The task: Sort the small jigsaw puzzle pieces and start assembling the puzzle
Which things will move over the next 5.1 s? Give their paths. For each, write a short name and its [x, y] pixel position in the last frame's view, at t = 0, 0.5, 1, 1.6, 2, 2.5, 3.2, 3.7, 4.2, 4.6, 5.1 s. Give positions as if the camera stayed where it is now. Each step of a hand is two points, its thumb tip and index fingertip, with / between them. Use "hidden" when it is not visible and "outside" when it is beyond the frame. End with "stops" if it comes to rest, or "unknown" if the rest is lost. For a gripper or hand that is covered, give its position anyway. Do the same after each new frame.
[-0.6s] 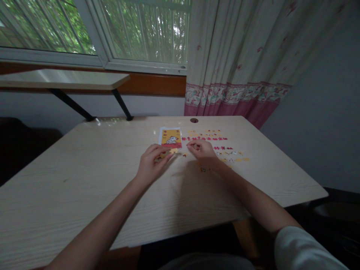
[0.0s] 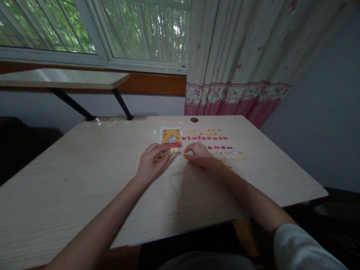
short strip of joined yellow pieces: [160, 157] [160, 157] [160, 157] [160, 157] [160, 157] [160, 157] [163, 156] [165, 156] stops
left hand: [171, 154]/[172, 149] [172, 155]/[172, 151] [172, 157]/[172, 152] [172, 158]/[172, 153] [173, 158]/[173, 153] [162, 153]/[163, 149] [157, 156]/[162, 156] [159, 159]/[166, 157] stops
right hand: [185, 156]/[185, 154] [180, 152]/[180, 149] [180, 152]/[179, 150] [180, 153]/[180, 151] [178, 154]/[181, 151] [184, 154]/[182, 152] [184, 157]/[181, 158] stops

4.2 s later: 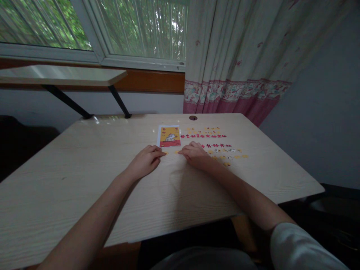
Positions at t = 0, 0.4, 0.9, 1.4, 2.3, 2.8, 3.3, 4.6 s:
yellow edge puzzle piece: hidden hidden hidden hidden hidden [222, 132] [220, 132] [170, 149]
left hand: [158, 158]/[167, 155] [159, 158]/[167, 155] [158, 158]/[167, 155] [158, 158]/[166, 155] [159, 157]/[165, 154] [158, 156]/[165, 153] [158, 156]/[165, 154] [168, 151]/[167, 153]
right hand: [183, 155]/[178, 154] [184, 155]/[178, 154] [184, 154]/[178, 154] [184, 154]/[178, 154] [189, 147]/[184, 148] [222, 132]/[224, 134] [220, 134]/[220, 134] [179, 148]/[177, 145]

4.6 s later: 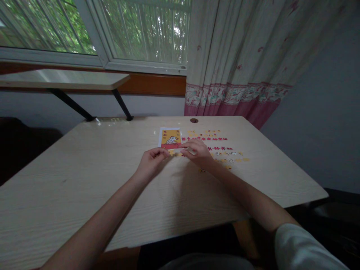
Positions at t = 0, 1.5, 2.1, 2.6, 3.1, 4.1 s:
left hand: [170, 154]/[169, 156] [161, 159]/[168, 157] stops
right hand: [180, 151]/[178, 148] [174, 157]/[174, 154] [174, 157]/[175, 154] [177, 158]/[178, 153] [178, 157]/[178, 154] [177, 157]/[174, 156]

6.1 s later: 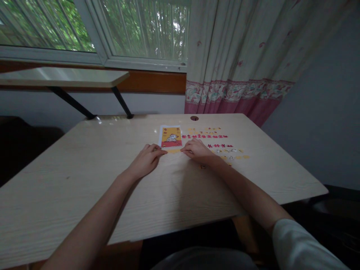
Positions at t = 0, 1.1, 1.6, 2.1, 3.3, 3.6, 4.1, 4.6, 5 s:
right hand: [183, 152]/[181, 152] [185, 151]/[183, 152] [185, 151]/[183, 152] [195, 139]/[194, 140] [220, 130]/[222, 130] [223, 130]/[220, 129] [221, 132]/[220, 132] [221, 132]/[221, 134] [220, 129]/[220, 129]

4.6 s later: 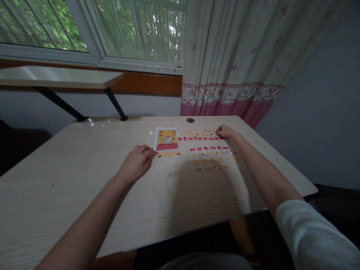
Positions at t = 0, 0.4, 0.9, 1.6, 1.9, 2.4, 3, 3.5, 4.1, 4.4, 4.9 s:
yellow puzzle piece with red pattern: [216, 132] [214, 131] [206, 130] [179, 140] [161, 153] [160, 154] [160, 154] [160, 159] stops
left hand: [150, 157]/[157, 154] [151, 157]/[158, 154] [151, 157]/[157, 154] [157, 155]/[161, 153] [160, 154]/[159, 155] [157, 153]/[156, 155] [156, 153]/[157, 154] [155, 158]/[157, 157] stops
right hand: [217, 134]/[217, 136] [215, 131]/[216, 131] [207, 133]/[205, 130] [180, 141]/[183, 140] [161, 152]/[165, 151] [167, 152]/[166, 151] [165, 155]/[164, 155] [162, 159]/[164, 160] stops

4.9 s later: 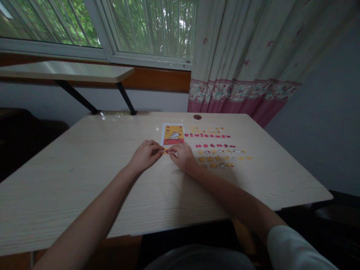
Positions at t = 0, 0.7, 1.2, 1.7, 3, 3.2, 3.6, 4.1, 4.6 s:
right hand: [170, 153]/[169, 152] [170, 156]/[168, 153] [171, 158]/[169, 153] [172, 158]/[168, 153] [187, 148]/[186, 148] [186, 148]/[186, 148] [187, 148]/[186, 148] [189, 147]/[188, 148] [197, 140]/[195, 141]

